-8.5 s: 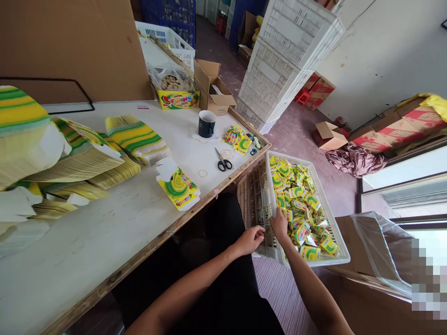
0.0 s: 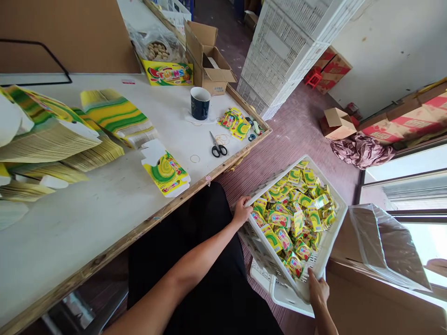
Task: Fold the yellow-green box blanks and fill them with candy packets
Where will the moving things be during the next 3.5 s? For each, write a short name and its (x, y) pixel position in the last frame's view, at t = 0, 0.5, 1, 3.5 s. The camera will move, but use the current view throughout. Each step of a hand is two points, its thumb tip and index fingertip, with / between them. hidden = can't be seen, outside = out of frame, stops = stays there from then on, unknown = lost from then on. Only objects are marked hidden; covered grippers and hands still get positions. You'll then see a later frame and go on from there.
white plastic crate full of yellow-green boxes: (291, 227) (278, 201) (267, 198) (257, 189)
left hand: (250, 209)/(252, 202) (239, 197)/(240, 190) (237, 190)/(238, 185) (243, 203)/(245, 199)

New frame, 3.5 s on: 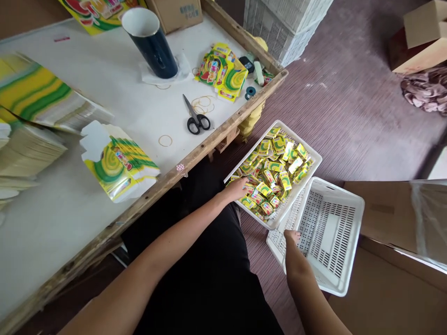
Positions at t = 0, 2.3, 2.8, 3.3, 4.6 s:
empty white slotted plastic crate: hidden outside outside (242, 282) (198, 263)
left hand: (247, 189)/(251, 182) (260, 209)/(267, 197) (250, 216)/(249, 187) (250, 202)/(257, 183) (226, 197)/(234, 177)

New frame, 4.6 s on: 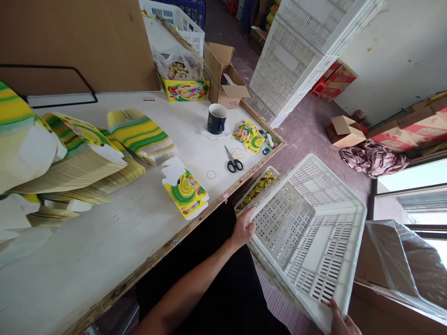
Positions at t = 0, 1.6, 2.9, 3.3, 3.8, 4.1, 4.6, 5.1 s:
empty white slotted plastic crate: (306, 236) (298, 220) (309, 233) (311, 241) (312, 247) (315, 250) (315, 245) (310, 229)
left hand: (253, 224)/(258, 208) (257, 222)/(255, 205) (271, 257)/(272, 248) (263, 245)/(266, 240) (274, 251)/(272, 238) unknown
right hand: (333, 300)/(327, 309) (256, 191)/(258, 198) (286, 239)/(289, 233) (279, 224)/(282, 227) (280, 229)/(284, 232) (281, 230)/(284, 235) (283, 229)/(282, 234) (276, 219)/(276, 222)

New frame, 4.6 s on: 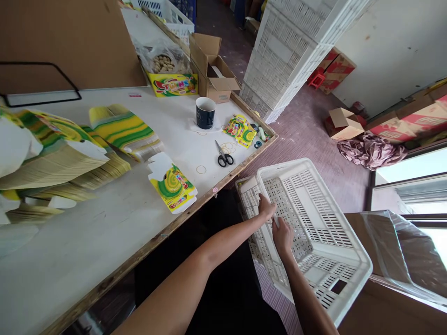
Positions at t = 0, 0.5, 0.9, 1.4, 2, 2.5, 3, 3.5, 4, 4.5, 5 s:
empty white slotted plastic crate: (306, 234) (301, 219) (298, 220) (292, 227) (293, 220) (296, 227) (302, 257) stops
yellow-green box blank: (172, 184) (172, 184) (172, 184) (172, 184) (172, 184) (172, 183) (227, 233) (213, 256) (203, 268) (190, 308) (180, 332)
left hand: (276, 206)/(260, 195) (267, 196)/(258, 187) (265, 203)/(252, 193) unknown
right hand: (275, 221)/(275, 226) (269, 211)/(269, 215) (266, 218)/(267, 221) (264, 239)/(263, 240) (259, 233)/(263, 229) (261, 231)/(265, 225) (238, 231)/(227, 225) (227, 252)/(229, 239) (221, 258)/(222, 247) (218, 261)/(209, 248) (213, 269)/(213, 257)

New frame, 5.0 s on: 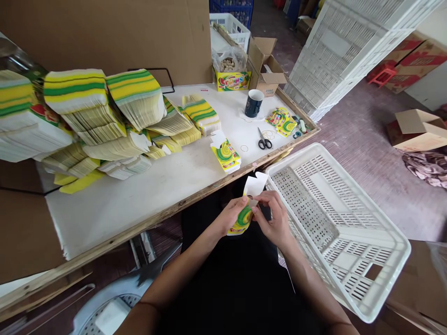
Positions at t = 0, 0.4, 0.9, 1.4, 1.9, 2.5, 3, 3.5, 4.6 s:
yellow-green box blank: (244, 210) (245, 202) (254, 194) (259, 215) (258, 210) (259, 209) (290, 187) stops
yellow-green box blank: (226, 153) (226, 153) (226, 153) (226, 153) (226, 153) (226, 153) (225, 151) (252, 173) (255, 188)
left hand: (248, 195)/(257, 208) (244, 191)/(250, 198) (251, 200)/(241, 185) (257, 220)/(255, 201) (259, 213)/(258, 195) (263, 214)/(262, 193) (235, 174)/(231, 159) (241, 199)/(249, 189) (253, 194)/(243, 177)
right hand: (256, 206)/(257, 197) (248, 210)/(251, 217) (264, 198)/(266, 189) (267, 205)/(263, 203) (269, 202)/(263, 194) (267, 200)/(265, 193) (289, 191)/(290, 187) (268, 187)/(261, 184) (258, 197)/(265, 193)

